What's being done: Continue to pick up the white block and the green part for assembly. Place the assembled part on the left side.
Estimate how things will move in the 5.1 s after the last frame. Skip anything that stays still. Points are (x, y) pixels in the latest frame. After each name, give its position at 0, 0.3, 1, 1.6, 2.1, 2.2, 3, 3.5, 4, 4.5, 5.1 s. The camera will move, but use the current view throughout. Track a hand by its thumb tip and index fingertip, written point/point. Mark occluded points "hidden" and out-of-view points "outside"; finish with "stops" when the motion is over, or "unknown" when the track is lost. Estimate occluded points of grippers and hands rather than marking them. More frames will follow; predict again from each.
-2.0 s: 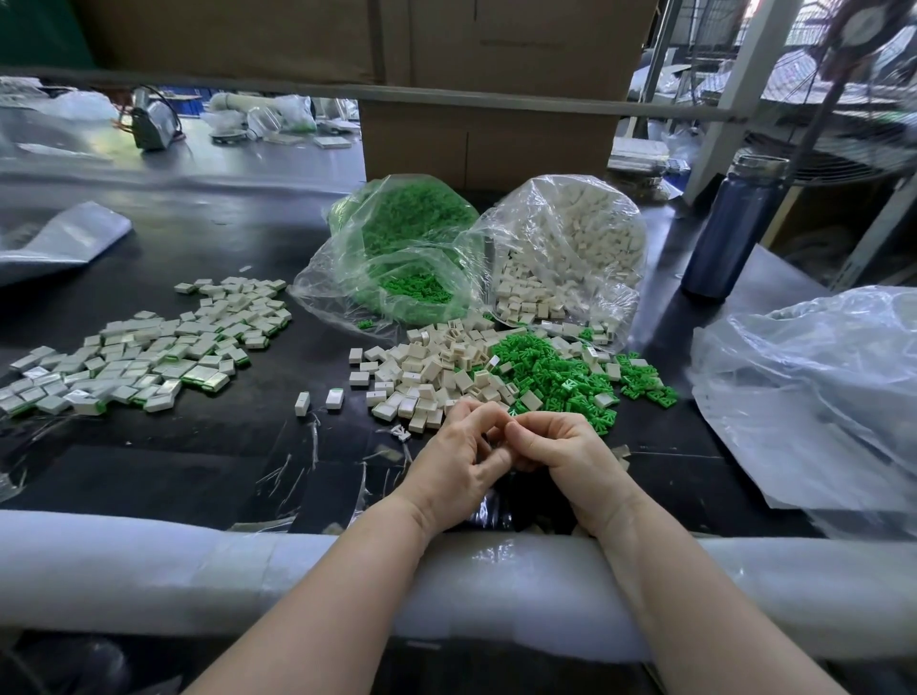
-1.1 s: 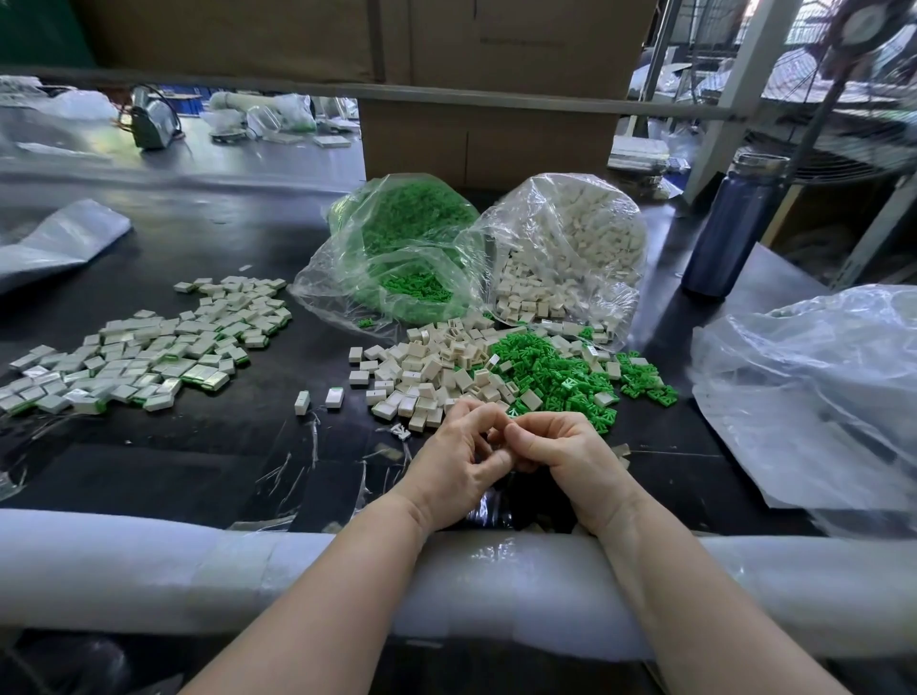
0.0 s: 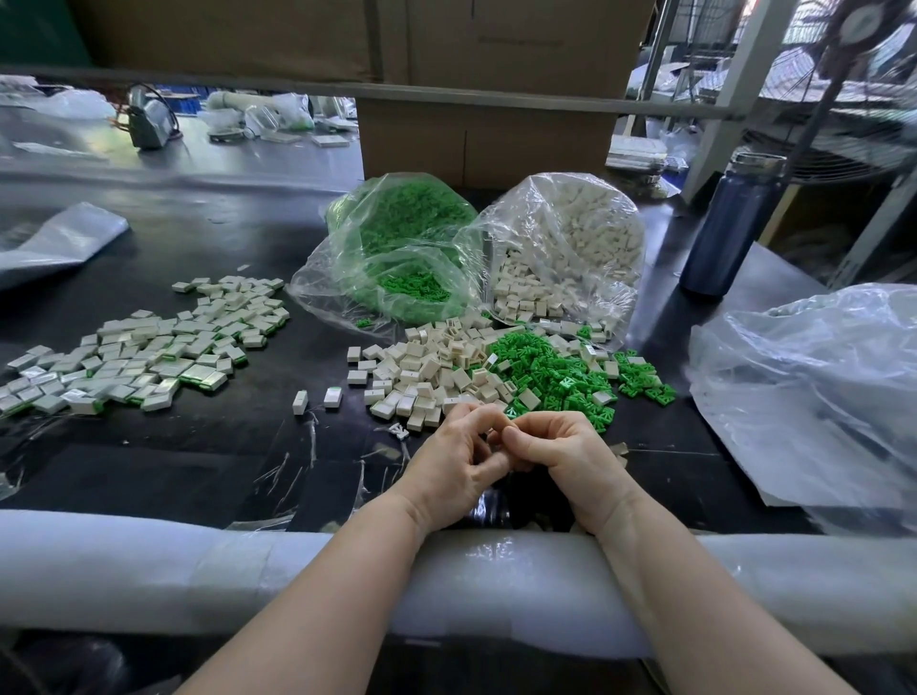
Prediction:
white block with green insert: hidden hidden (501, 424) (503, 430) (355, 385) (351, 386) (316, 397) stops
left hand: (511, 451)/(517, 440) (513, 451)/(518, 442) (504, 428)/(503, 420) (506, 432)/(505, 425) (361, 391)/(347, 367) (360, 397)/(331, 377) (456, 411)/(451, 370) (448, 406)/(454, 396) (499, 433)/(516, 420) (507, 434)/(511, 427) (503, 434)/(508, 427)
right hand: (495, 436)/(485, 442) (495, 434)/(486, 444) (506, 415)/(500, 412) (503, 416)/(501, 423) (513, 415)/(520, 422) (519, 412)/(525, 419) (561, 431)/(552, 419) (551, 416)/(543, 404) (532, 412)/(520, 402) (514, 418)/(515, 413) (526, 413)/(527, 412)

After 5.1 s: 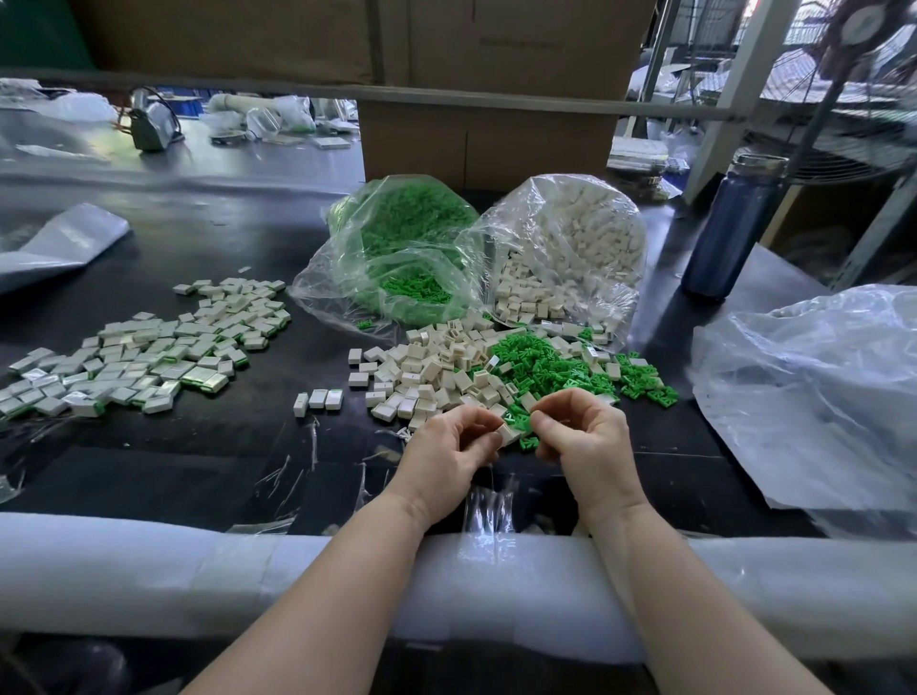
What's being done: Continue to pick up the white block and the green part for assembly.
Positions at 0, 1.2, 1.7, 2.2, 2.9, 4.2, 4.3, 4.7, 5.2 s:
right hand: (528, 415)/(529, 414) (585, 419)/(581, 403) (532, 409)/(529, 402) (551, 436)/(536, 416) (528, 409)/(531, 407) (513, 423)/(514, 418) (512, 424)/(512, 418) (508, 430)/(505, 426) (506, 435)/(510, 432)

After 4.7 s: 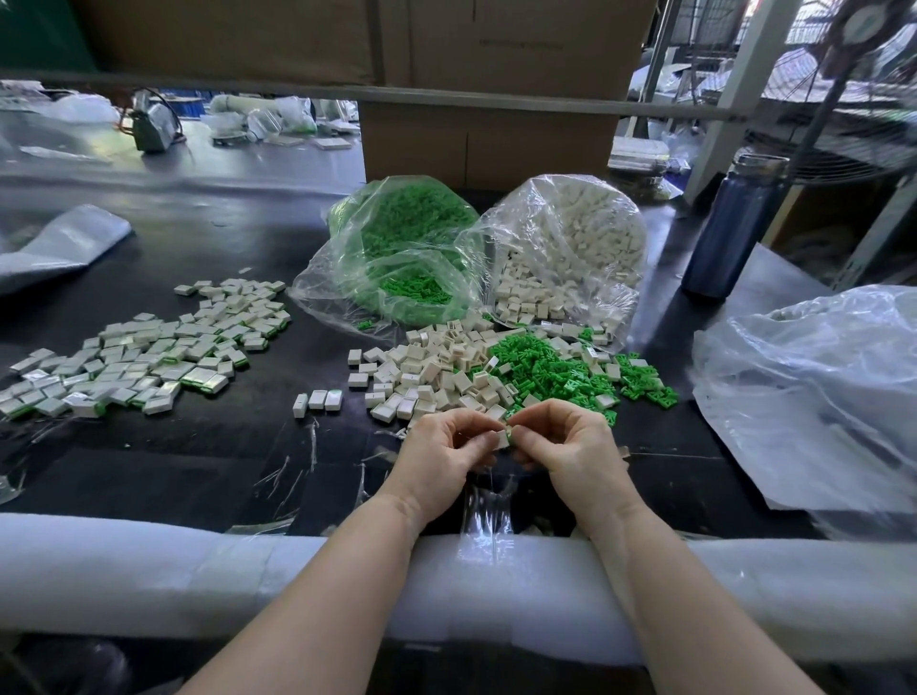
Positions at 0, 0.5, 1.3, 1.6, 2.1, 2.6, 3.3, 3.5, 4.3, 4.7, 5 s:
left hand: (498, 436)/(509, 429) (503, 438)/(513, 431) (498, 431)/(503, 445) (500, 430)/(509, 441) (499, 439)/(511, 435) (507, 438)/(514, 428) (517, 449)/(524, 439) (519, 452)/(524, 443) (517, 450)/(520, 444) (504, 434)/(509, 426) (508, 437)/(508, 434)
right hand: (507, 432)/(504, 428) (505, 437)/(509, 433) (505, 433)/(506, 444) (502, 431)/(504, 443) (492, 434)/(501, 440) (495, 417)/(475, 438) (490, 430)/(478, 447) (491, 433)/(479, 450) (495, 432)/(481, 448) (507, 421)/(506, 418) (500, 430)/(504, 433)

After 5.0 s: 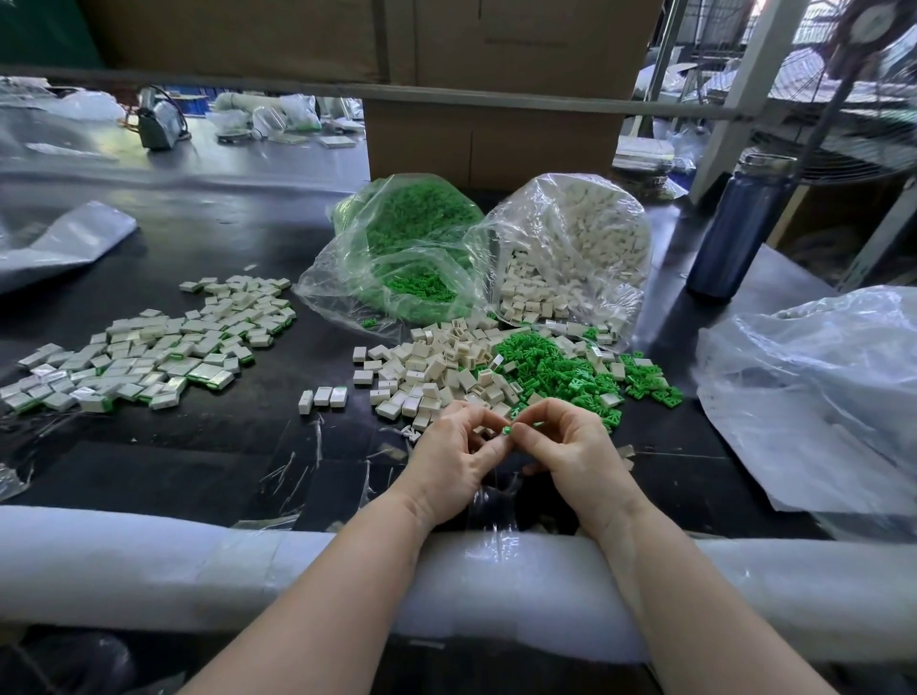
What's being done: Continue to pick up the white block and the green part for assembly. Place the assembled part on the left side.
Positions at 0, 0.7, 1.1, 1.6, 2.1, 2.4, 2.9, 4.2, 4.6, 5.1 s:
small white block: (503, 433) hidden hidden hidden (398, 404) (357, 397) (347, 388) (351, 407) stops
small green plastic part: (506, 430) hidden hidden hidden (402, 400) (354, 391) hidden hidden hidden hidden
small white block: hidden hidden hidden hidden hidden hidden hidden hidden (480, 409) (500, 419)
left hand: (513, 434)/(512, 432) (362, 409)/(342, 381) (376, 412)/(354, 393) (394, 401)/(378, 403) (397, 405)/(391, 398) (355, 394)/(340, 378) (348, 399)/(339, 383) (484, 432)/(481, 406) (481, 410)/(491, 386) (500, 428)/(508, 412)
right hand: (505, 428)/(509, 431) (518, 415)/(525, 423) (520, 414)/(528, 425) (521, 415)/(526, 427) (517, 419)/(523, 429) (518, 420)/(524, 430) (520, 418)/(524, 429) (565, 441)/(558, 419) (561, 415)/(549, 396) (522, 426)/(516, 413)

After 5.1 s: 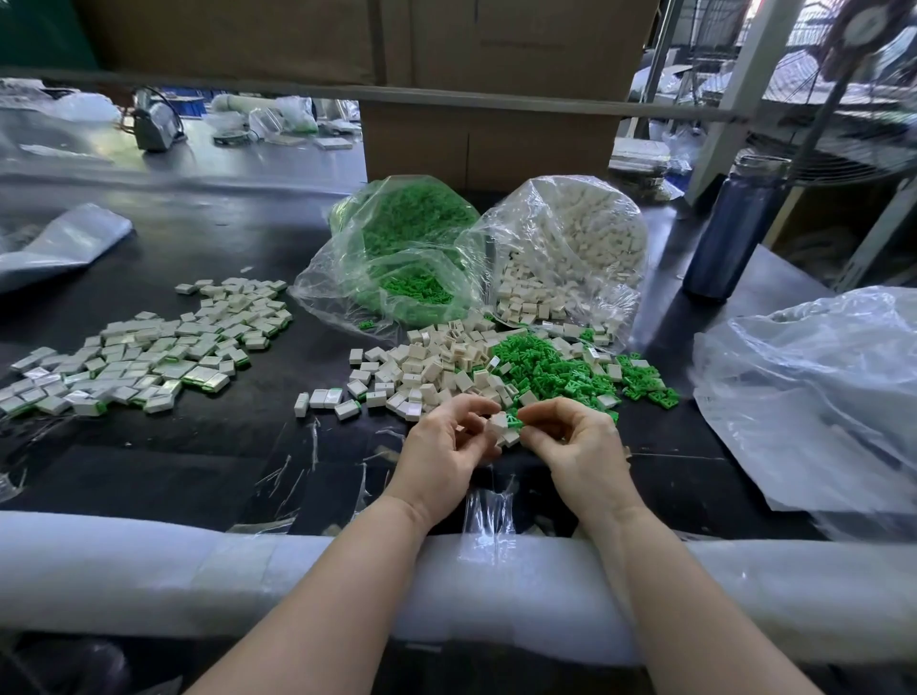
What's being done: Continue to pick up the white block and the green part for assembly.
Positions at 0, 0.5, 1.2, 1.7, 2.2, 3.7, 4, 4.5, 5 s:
small white block: (497, 421) (497, 426) (497, 426) (495, 421) (495, 422) (501, 435) (502, 445) (503, 447) (499, 433)
small green plastic part: (514, 421) (517, 425) (507, 463) hidden hidden (510, 434) (509, 445) stops
left hand: (497, 430)/(505, 414) (502, 434)/(511, 418) (496, 424)/(505, 412) (489, 423)/(495, 410) (489, 423)/(497, 411) (497, 434)/(504, 430) (498, 441)/(508, 441) (502, 441)/(513, 442) (497, 421)/(503, 430)
right hand: (518, 428)/(513, 415) (523, 419)/(513, 410) (546, 403)/(539, 410) (501, 438)/(498, 429) (544, 419)/(532, 422) (506, 436)/(510, 431) (505, 445)/(513, 439) (504, 443)/(509, 439) (509, 425)/(508, 430)

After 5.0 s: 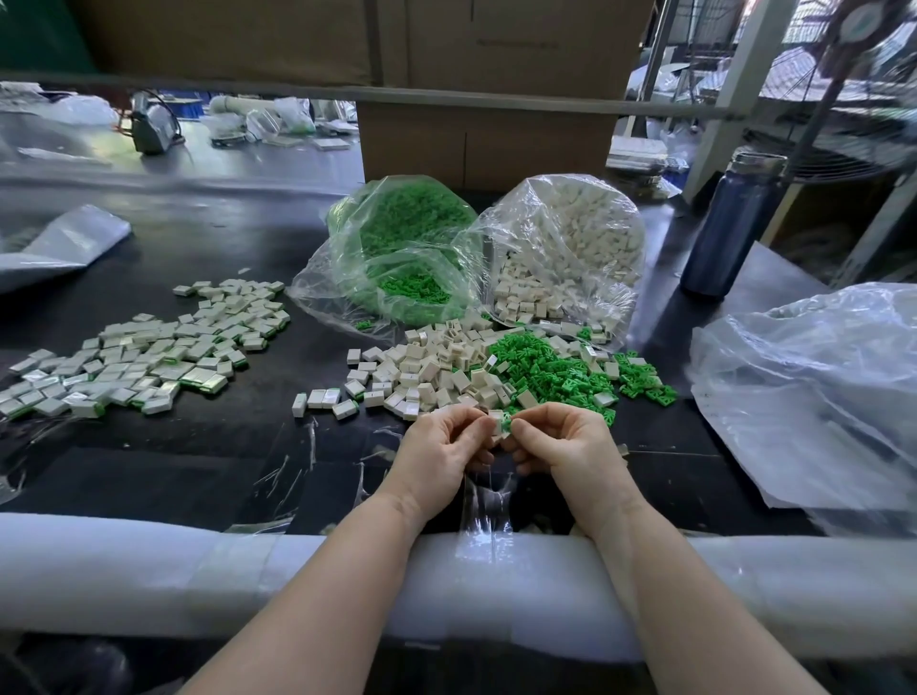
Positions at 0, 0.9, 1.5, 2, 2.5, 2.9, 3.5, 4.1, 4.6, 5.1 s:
left hand: (493, 419)/(500, 428) (499, 430)/(508, 436) (497, 426)/(502, 428) (502, 438)/(506, 444) (507, 432)/(514, 431) (498, 439)/(506, 440) (511, 435)/(517, 427) (520, 443)/(526, 434) stops
right hand: (506, 424)/(504, 429) (505, 429)/(503, 431) (505, 423)/(504, 432) (500, 432)/(501, 445) (498, 423)/(506, 434) (493, 430)/(499, 439) (492, 419)/(482, 443) stops

